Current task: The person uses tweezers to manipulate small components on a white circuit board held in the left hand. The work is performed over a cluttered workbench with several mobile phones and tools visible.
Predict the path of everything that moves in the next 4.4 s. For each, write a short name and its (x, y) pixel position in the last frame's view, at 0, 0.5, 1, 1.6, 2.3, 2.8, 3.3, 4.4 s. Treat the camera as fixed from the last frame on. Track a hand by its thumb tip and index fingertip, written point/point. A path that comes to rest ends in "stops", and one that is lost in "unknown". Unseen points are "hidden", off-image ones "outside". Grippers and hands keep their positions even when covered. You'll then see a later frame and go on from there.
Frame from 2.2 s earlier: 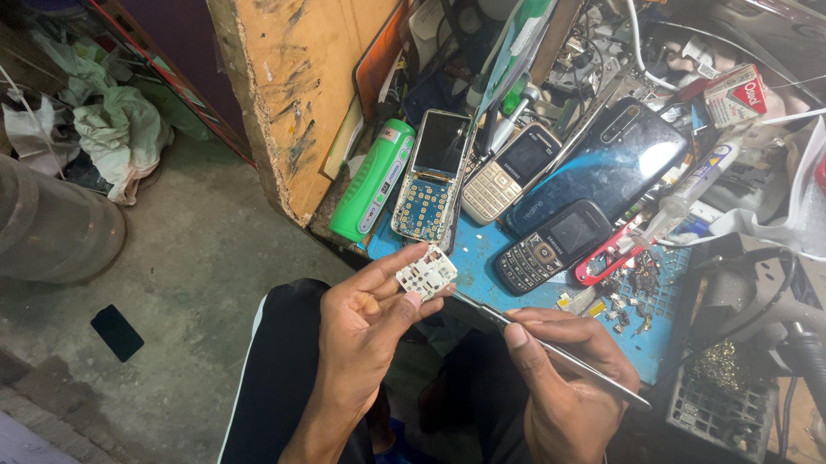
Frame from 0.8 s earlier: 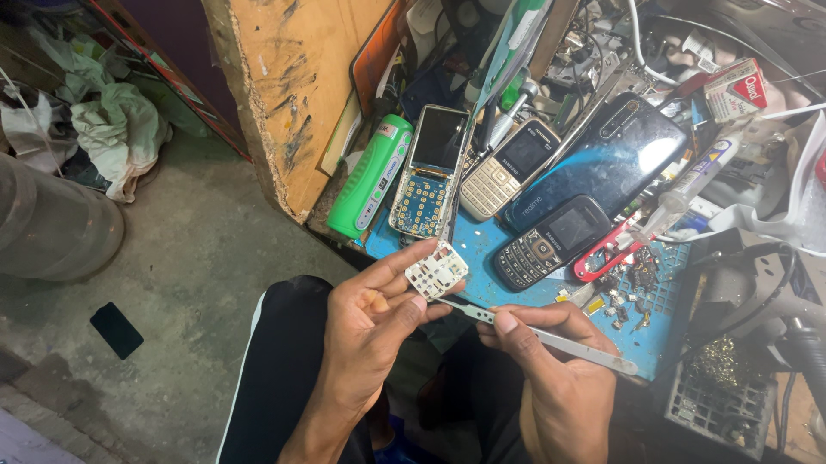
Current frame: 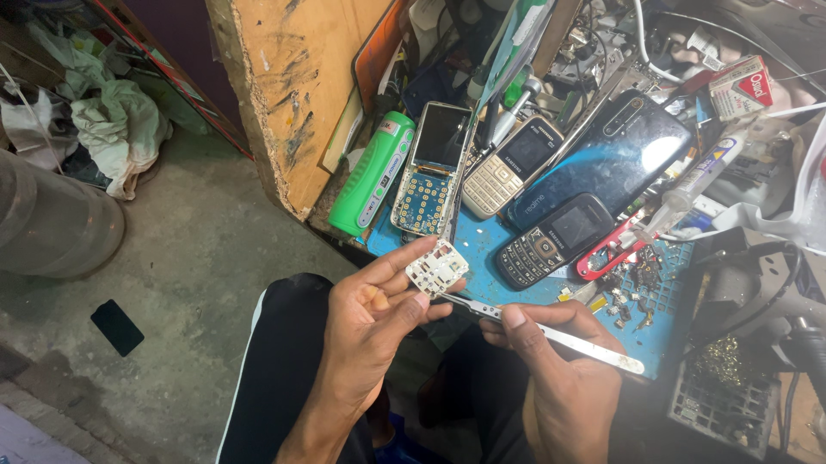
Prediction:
metal tweezers: (542, 331) (545, 349) (540, 351) (542, 350) (541, 353) (534, 367) (539, 357) (536, 356)
right hand: (517, 316)/(517, 314) (507, 328)/(522, 328) (502, 332)/(517, 330) (504, 329)/(517, 332) (499, 330)/(513, 331) (486, 339)/(504, 337) (494, 333)/(512, 331) (491, 334)/(508, 334)

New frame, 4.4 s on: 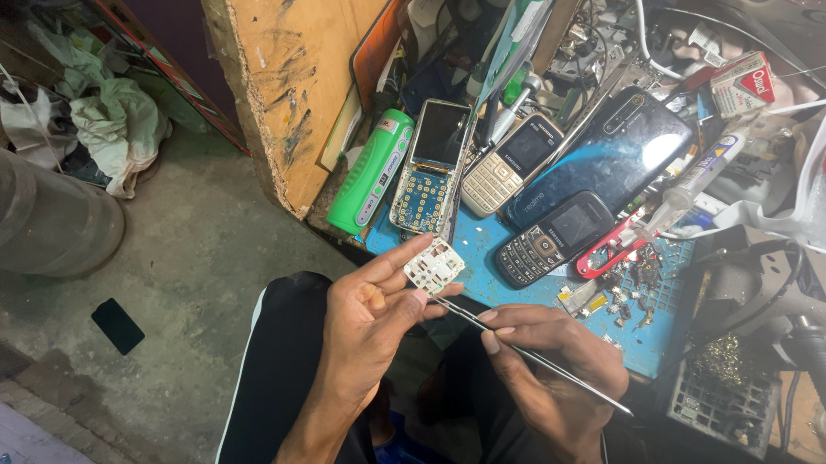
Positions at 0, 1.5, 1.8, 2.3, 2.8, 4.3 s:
right hand: (488, 334)/(505, 333) (488, 332)/(504, 332) (493, 332)/(508, 332) (494, 330)/(509, 332) (493, 332)/(509, 332) (512, 334)/(526, 335)

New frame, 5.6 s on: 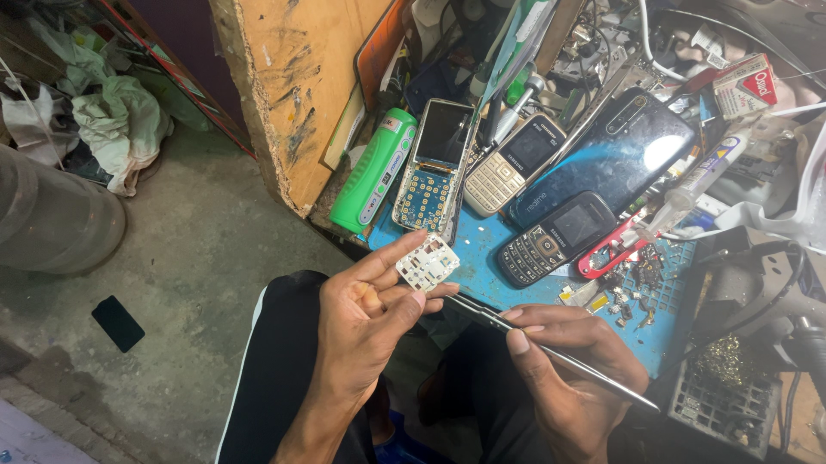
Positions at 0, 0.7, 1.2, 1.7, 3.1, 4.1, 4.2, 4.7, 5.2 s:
small white circuit board: (427, 263) (430, 263) (434, 265) (436, 265) (439, 262) (448, 247) (453, 245) (462, 241) (462, 239)
left hand: (426, 291)/(418, 233) (429, 290)/(420, 234) (434, 296)/(424, 235) (434, 294)/(428, 234) (422, 279)/(432, 229) (430, 273)/(440, 215) (435, 271)/(444, 212) (446, 269)/(453, 209) (447, 265)/(454, 206)
right hand: (518, 333)/(532, 333) (516, 332)/(530, 332) (502, 334)/(518, 334) (496, 333)/(512, 335) (523, 326)/(542, 327) (508, 329)/(525, 332) (509, 327)/(527, 330) (513, 317)/(529, 322) (523, 315)/(535, 317)

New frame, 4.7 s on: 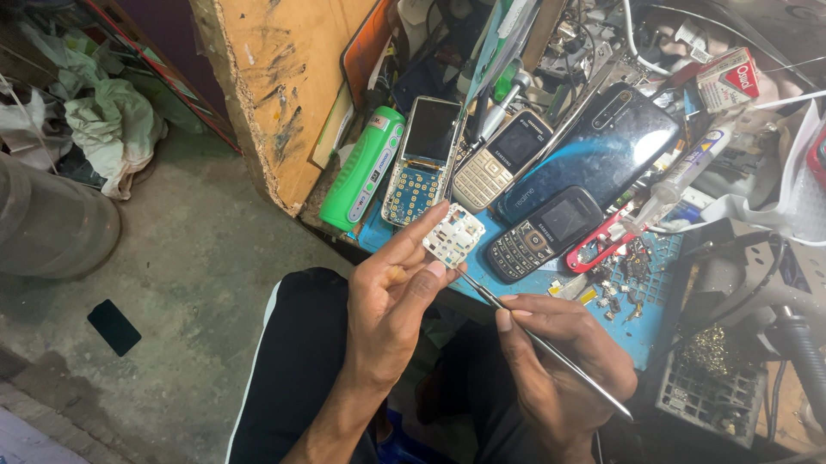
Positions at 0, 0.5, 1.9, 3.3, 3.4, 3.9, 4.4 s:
small white circuit board: (453, 236) (453, 234) (434, 233) (428, 245) (428, 246) (430, 245) (434, 251)
left hand: (437, 264)/(443, 205) (438, 259)/(445, 201) (425, 260)/(427, 198) (404, 242)/(424, 214) (404, 242)/(424, 216) (398, 241)/(422, 225) (397, 243)/(422, 230)

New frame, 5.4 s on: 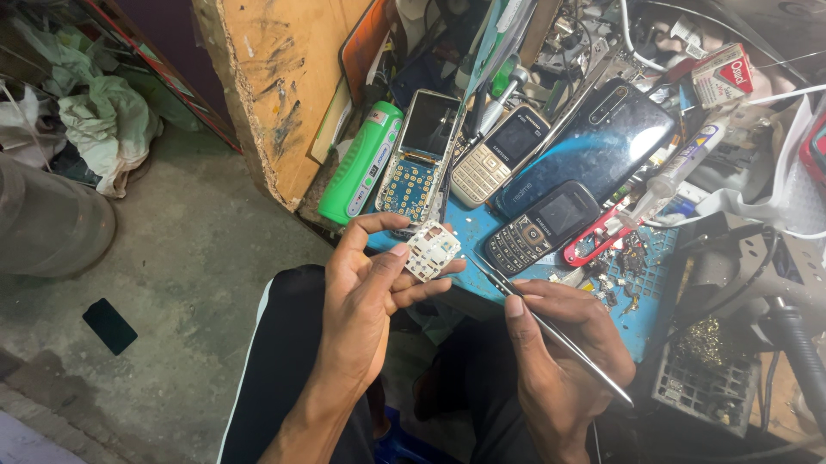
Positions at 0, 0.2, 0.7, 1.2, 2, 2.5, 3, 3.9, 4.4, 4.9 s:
metal tweezers: (555, 334) (555, 334) (545, 333) (537, 331) (534, 335) (534, 336) (534, 335) (535, 337) (566, 334) (548, 329)
left hand: (399, 243)/(406, 220) (398, 242)/(404, 220) (387, 240)/(395, 219) (389, 240)/(396, 219) (390, 241)/(396, 221) (391, 241)/(397, 221) (390, 241)/(398, 224) (392, 242)/(399, 226) (403, 245)/(417, 230) (423, 256)/(433, 237)
right hand: (517, 300)/(531, 301) (518, 300)/(530, 299) (509, 300)/(520, 302) (499, 298)/(513, 302) (498, 303)/(509, 306) (497, 303)/(510, 307) (497, 302)/(511, 306) (497, 304)/(511, 309) (527, 307)/(542, 307) (510, 304)/(524, 305)

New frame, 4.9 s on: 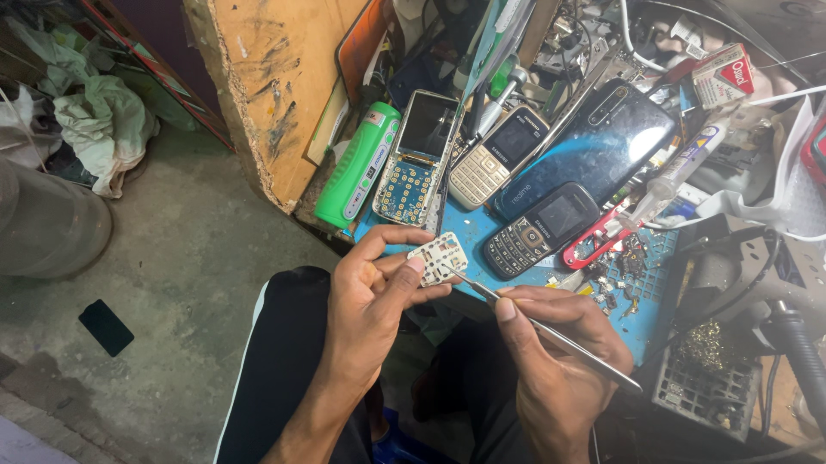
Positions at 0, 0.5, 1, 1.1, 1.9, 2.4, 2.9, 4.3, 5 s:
metal tweezers: (546, 330) (538, 330) (532, 338) (531, 338) (529, 338) (527, 338) (565, 340) (563, 341) (550, 344)
left hand: (421, 256)/(431, 237) (424, 260)/(434, 240) (423, 261)/(434, 241) (423, 261)/(435, 241) (422, 261)/(435, 241) (423, 261)/(434, 241) (428, 264)/(427, 241) (427, 266)/(420, 240) (442, 278)/(424, 240)
right hand: (508, 304)/(522, 306) (502, 305)/(514, 304) (497, 312)/(509, 313) (496, 312)/(507, 314) (494, 310)/(503, 312) (492, 312)/(504, 313) (529, 306)/(543, 312) (524, 308)/(539, 310) (513, 315)/(525, 317)

